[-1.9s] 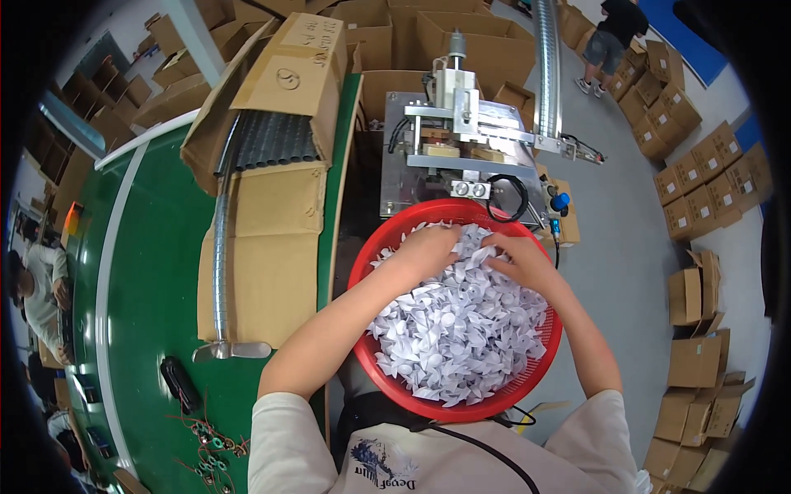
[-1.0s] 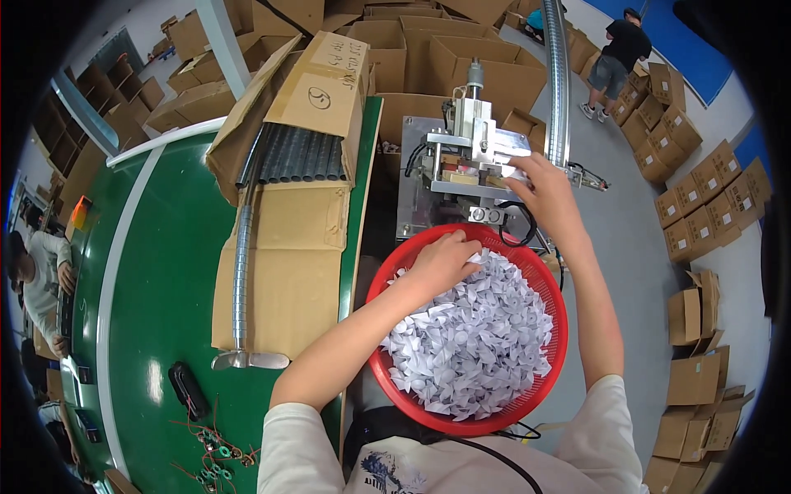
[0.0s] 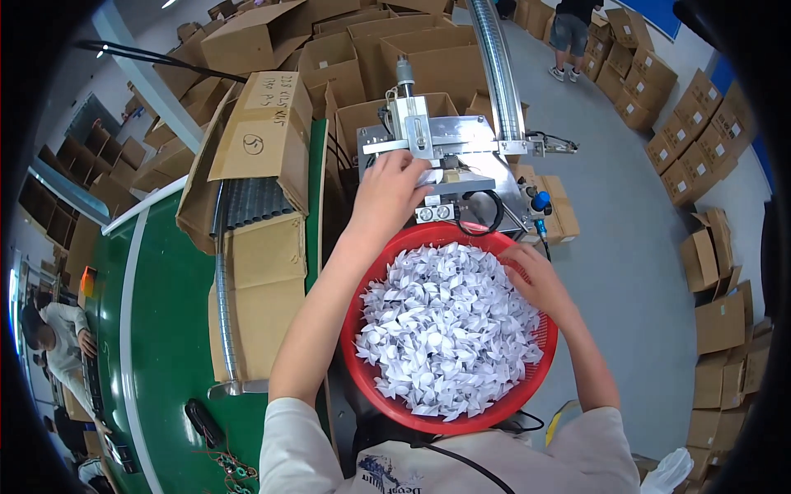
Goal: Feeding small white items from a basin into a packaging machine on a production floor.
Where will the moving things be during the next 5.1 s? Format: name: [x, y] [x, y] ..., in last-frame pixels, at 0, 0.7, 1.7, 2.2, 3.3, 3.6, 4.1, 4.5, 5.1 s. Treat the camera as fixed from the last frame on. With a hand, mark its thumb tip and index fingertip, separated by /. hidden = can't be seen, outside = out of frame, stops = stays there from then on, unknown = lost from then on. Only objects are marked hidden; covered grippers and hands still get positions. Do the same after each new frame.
small bunch of white plastic propellers: hidden hidden [480, 262] [482, 216] [432, 179] [432, 179] [448, 168] [436, 172] [433, 173]
white plastic propeller: hidden hidden hidden [439, 256] [453, 274] [453, 275] [453, 276] [447, 271] [445, 270]
left hand: [422, 184]/[425, 166] [427, 297]/[433, 284] [436, 266]/[433, 261] [446, 268]/[444, 252] [454, 290]/[452, 269] [454, 289]/[453, 268] [455, 289]/[453, 271] [456, 275]/[441, 280] [457, 271]/[436, 281]
right hand: [510, 272]/[502, 257] [461, 281]/[443, 262] [473, 269]/[466, 254] [479, 192]/[469, 177] [424, 164]/[424, 163] [431, 164]/[427, 161] [455, 172]/[440, 163] [452, 186]/[441, 171] [447, 187]/[435, 170]

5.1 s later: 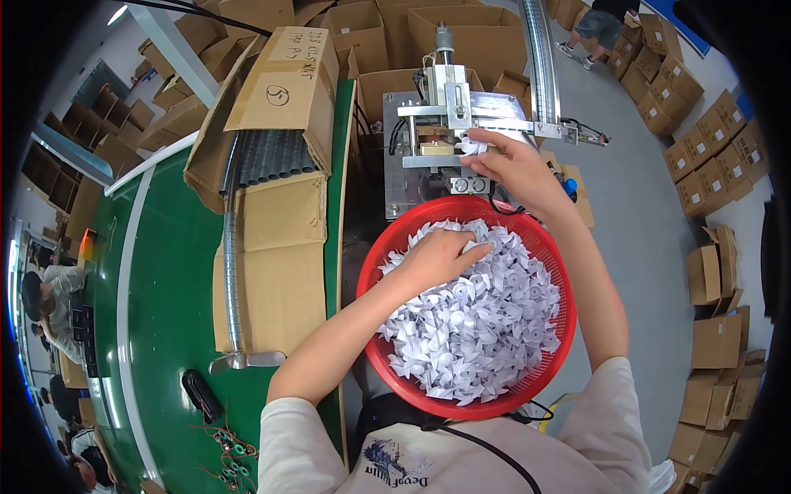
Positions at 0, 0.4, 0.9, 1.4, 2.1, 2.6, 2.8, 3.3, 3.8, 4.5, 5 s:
white plastic propeller: [472, 247] [471, 245] [458, 221] [468, 146] hidden hidden hidden hidden hidden hidden hidden
tangled bunch of white plastic propellers: hidden hidden hidden hidden hidden hidden hidden hidden [497, 236] [504, 187] [502, 186]
left hand: [486, 249]/[461, 257] [481, 250]/[459, 254] [475, 227]/[460, 231] [461, 152]/[456, 140] [433, 270]/[430, 255] [443, 260]/[445, 250] [450, 257]/[453, 247] [450, 269]/[453, 253] [454, 254]/[449, 236] [456, 248]/[444, 246] [456, 250]/[444, 248]
right hand: [485, 160]/[473, 141] [480, 165]/[470, 138] [518, 204]/[515, 180] [541, 287]/[539, 269] [490, 252]/[483, 227] [482, 265]/[476, 239] [475, 268]/[468, 239] [468, 256]/[458, 229] [494, 238]/[481, 220] [507, 168]/[492, 147] [498, 157]/[482, 146]

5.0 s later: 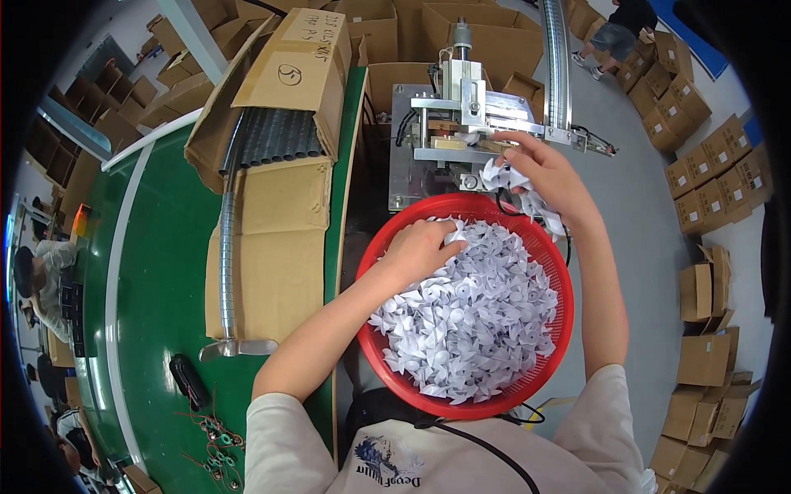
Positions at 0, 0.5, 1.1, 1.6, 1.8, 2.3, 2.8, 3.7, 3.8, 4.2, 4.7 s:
white plastic propeller: [456, 233] [461, 177] hidden hidden hidden hidden hidden hidden hidden hidden hidden
white plastic propeller: hidden hidden hidden [492, 273] [488, 259] [476, 252] [480, 234] hidden hidden hidden hidden
small bunch of white plastic propellers: hidden hidden hidden hidden hidden hidden hidden hidden [508, 270] [511, 170] [481, 137]
left hand: [458, 247]/[446, 244] [463, 192]/[455, 177] [478, 166]/[473, 142] [492, 284]/[498, 262] [483, 271]/[490, 252] [470, 260]/[473, 243] [487, 249]/[478, 237] [479, 249]/[471, 223] [467, 280]/[458, 256] [469, 297]/[457, 282] [471, 299]/[458, 286]
right hand: [510, 157]/[495, 144] [510, 252]/[496, 246] [501, 271]/[490, 264] [507, 273]/[497, 262] [506, 271]/[498, 260] [501, 279]/[495, 269] [505, 283]/[506, 268] [503, 293]/[501, 272] [504, 281]/[501, 259] [513, 185]/[512, 158] [488, 151]/[479, 130]

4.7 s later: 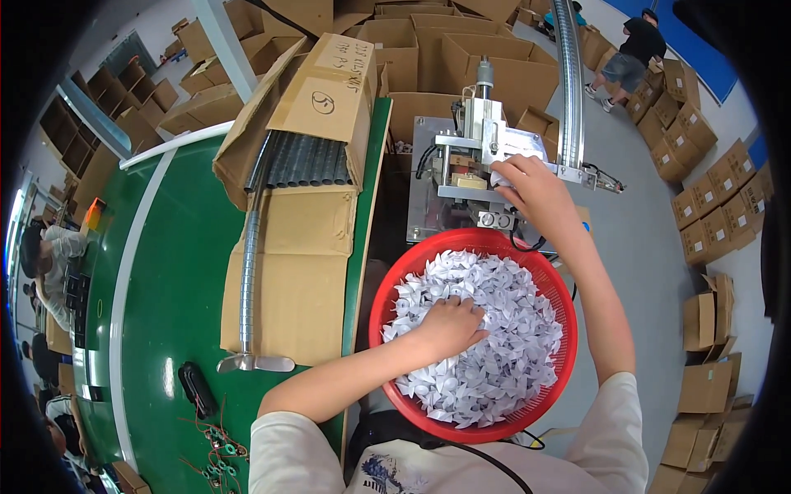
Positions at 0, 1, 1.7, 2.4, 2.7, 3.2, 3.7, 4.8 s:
small bunch of white plastic propellers: [499, 177] [513, 174] [522, 171] [501, 181] [497, 181] hidden hidden hidden
left hand: [481, 329]/[469, 316] [482, 329]/[470, 316] [482, 331]/[472, 314] [482, 330]/[471, 314] [482, 329]/[470, 313] [481, 330]/[470, 313] [481, 330]/[474, 312] [465, 313]/[464, 295]
right hand: [505, 190]/[498, 169] [529, 183]/[522, 172] [534, 165]/[536, 156] [501, 163]/[504, 161] [506, 186]/[504, 169] [517, 196]/[513, 175] [485, 302]/[477, 280] [475, 300]/[469, 284]

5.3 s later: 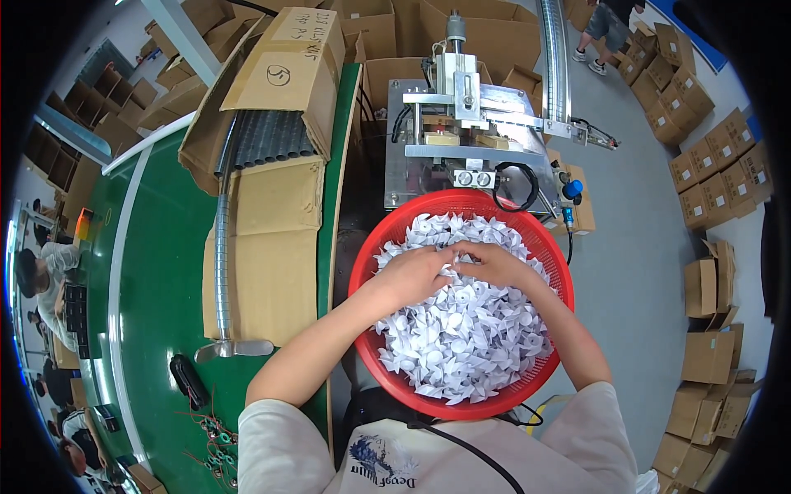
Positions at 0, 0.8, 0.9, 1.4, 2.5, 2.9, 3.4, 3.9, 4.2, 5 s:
white plastic propeller: hidden [493, 222] [503, 197] [485, 135] hidden hidden hidden hidden hidden hidden
white plastic propeller: hidden hidden hidden hidden [462, 243] [448, 145] [477, 136] hidden hidden hidden
left hand: [444, 278]/[445, 265] [455, 269]/[458, 258] [453, 263]/[459, 251] [454, 271]/[459, 258] [461, 253]/[470, 233] [450, 166]/[455, 126] [469, 151]/[484, 121] [450, 299]/[454, 279] [449, 298]/[453, 283] [448, 237]/[451, 251]
right hand: [459, 270]/[453, 255] [493, 229]/[490, 209] [500, 195]/[492, 179] [498, 130]/[487, 124] [503, 214]/[500, 193] [529, 293]/[527, 277] [541, 304]/[539, 288] [493, 332]/[487, 304] [476, 339]/[470, 307] [473, 338]/[466, 317]

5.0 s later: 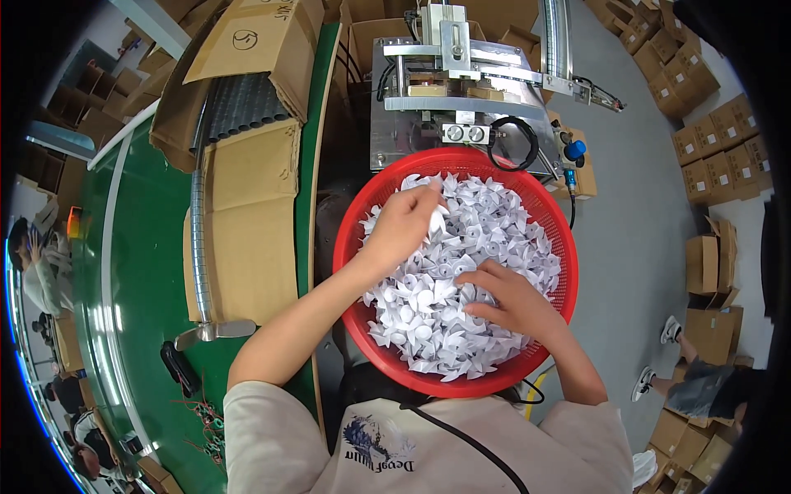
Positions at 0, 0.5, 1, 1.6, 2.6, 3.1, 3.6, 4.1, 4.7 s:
white plastic propeller: [438, 220] [430, 214] [433, 208] [452, 217] hidden hidden hidden [444, 156] [463, 82]
small bunch of white plastic propellers: hidden [465, 285] [500, 182] [474, 89] [465, 87] [468, 91] hidden hidden hidden
left hand: [439, 198]/[443, 214] [432, 182]/[443, 187] [445, 195]/[443, 190] [460, 228]/[462, 195] [459, 235]/[466, 207] [458, 242]/[466, 216] [461, 243]/[464, 221] [441, 172]/[427, 157] [456, 108]/[449, 79]
right hand: [469, 309]/[461, 286] [465, 297]/[453, 279] [515, 191]/[498, 175] [495, 87]/[477, 81] [449, 101]/[463, 79] [464, 113]/[466, 84] [484, 111]/[488, 91] [518, 275]/[515, 258] [512, 281]/[509, 261]

